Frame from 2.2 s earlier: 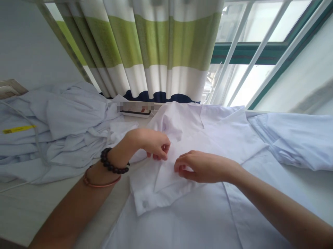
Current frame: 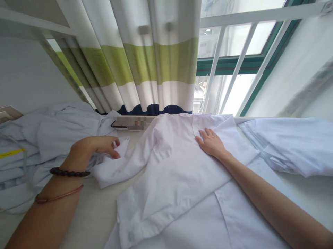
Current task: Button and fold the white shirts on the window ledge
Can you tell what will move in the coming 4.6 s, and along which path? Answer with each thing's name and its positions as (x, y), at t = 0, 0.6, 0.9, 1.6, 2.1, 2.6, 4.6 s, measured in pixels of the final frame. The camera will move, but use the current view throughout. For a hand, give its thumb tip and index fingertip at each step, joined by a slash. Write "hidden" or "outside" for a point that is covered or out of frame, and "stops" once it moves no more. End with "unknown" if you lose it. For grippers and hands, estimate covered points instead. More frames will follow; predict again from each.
white long-sleeved shirt: (199, 190) (197, 190) (198, 190) (204, 188) (203, 184) stops
right hand: (197, 137)/(200, 131) (197, 137)/(200, 131) (197, 136)/(200, 131) (207, 128)/(206, 131) (191, 155)/(190, 153) (238, 127)/(236, 128) (230, 124)/(233, 128)

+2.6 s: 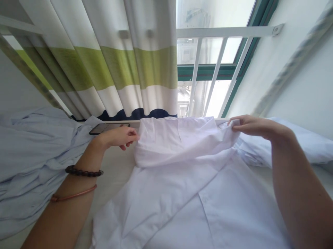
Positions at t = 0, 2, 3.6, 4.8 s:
left hand: (143, 141)/(138, 142) (137, 137)/(136, 140) (141, 143)/(139, 143) (132, 151)/(128, 152)
right hand: (216, 130)/(215, 131) (206, 129)/(211, 132) (209, 129)/(209, 128) unknown

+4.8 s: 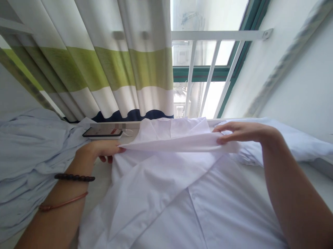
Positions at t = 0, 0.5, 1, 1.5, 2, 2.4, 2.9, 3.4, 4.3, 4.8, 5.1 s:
white long-sleeved shirt: (176, 188) (175, 187) (174, 188) (174, 188) (174, 189) (175, 189) (173, 184) (171, 181) (170, 183) (176, 189) (174, 188)
left hand: (127, 153)/(123, 154) (132, 152)/(126, 152) (130, 147)/(128, 147) (128, 157)/(131, 154) (120, 154)/(121, 152) (124, 157)/(126, 152) (120, 158)/(120, 155) (111, 162)/(114, 160) (116, 157)/(119, 159) (123, 156)/(123, 161) (157, 149)/(158, 149)

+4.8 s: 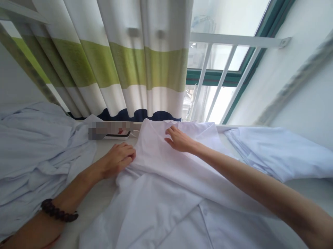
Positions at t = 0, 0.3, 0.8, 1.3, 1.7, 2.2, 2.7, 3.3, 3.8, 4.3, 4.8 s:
left hand: (133, 158)/(132, 163) (169, 153)/(169, 153) (170, 146)/(175, 151) (175, 165)/(176, 154) (179, 156)/(179, 148) (176, 150)/(177, 147) (184, 150)/(183, 144) (205, 167)/(198, 167) (204, 167)/(201, 149) (201, 164)/(199, 161) (199, 169)/(202, 172)
right hand: (166, 140)/(165, 136) (207, 174)/(215, 170) (209, 156)/(203, 157) (229, 169)/(216, 157) (246, 173)/(244, 176) (266, 167)/(251, 165) (246, 158)/(236, 156) (223, 151)/(210, 156) (209, 167)/(208, 169) (212, 171)/(205, 168) (212, 164)/(213, 173)

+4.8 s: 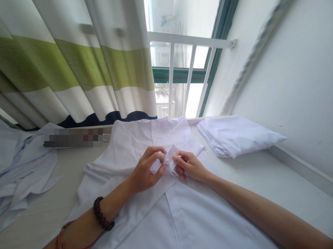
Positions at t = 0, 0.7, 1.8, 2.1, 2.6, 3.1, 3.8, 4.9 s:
left hand: (162, 164)/(163, 166) (163, 159)/(163, 159) (163, 167)/(164, 167) (166, 167)/(168, 167) (166, 167)/(167, 167) (166, 173)/(167, 170) (167, 169)/(165, 167) (162, 164)/(165, 168)
right hand: (172, 156)/(176, 165) (172, 164)/(174, 167) (172, 169)/(180, 171) (170, 168)/(181, 169) (172, 171)/(178, 173) (169, 170)/(183, 173) (172, 168)/(180, 173) (172, 170)/(177, 173)

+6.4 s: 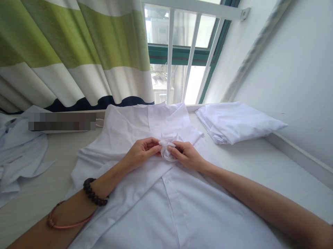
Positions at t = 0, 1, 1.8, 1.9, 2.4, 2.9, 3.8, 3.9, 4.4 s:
left hand: (164, 148)/(164, 146) (164, 151)/(165, 148) (160, 151)/(163, 149) (160, 151)/(163, 150) (164, 148)/(163, 148) (164, 150)/(162, 149) (166, 154)/(166, 149) stops
right hand: (168, 148)/(175, 156) (168, 150)/(167, 148) (171, 154)/(165, 152) (171, 154)/(166, 152) (168, 151)/(167, 151) stops

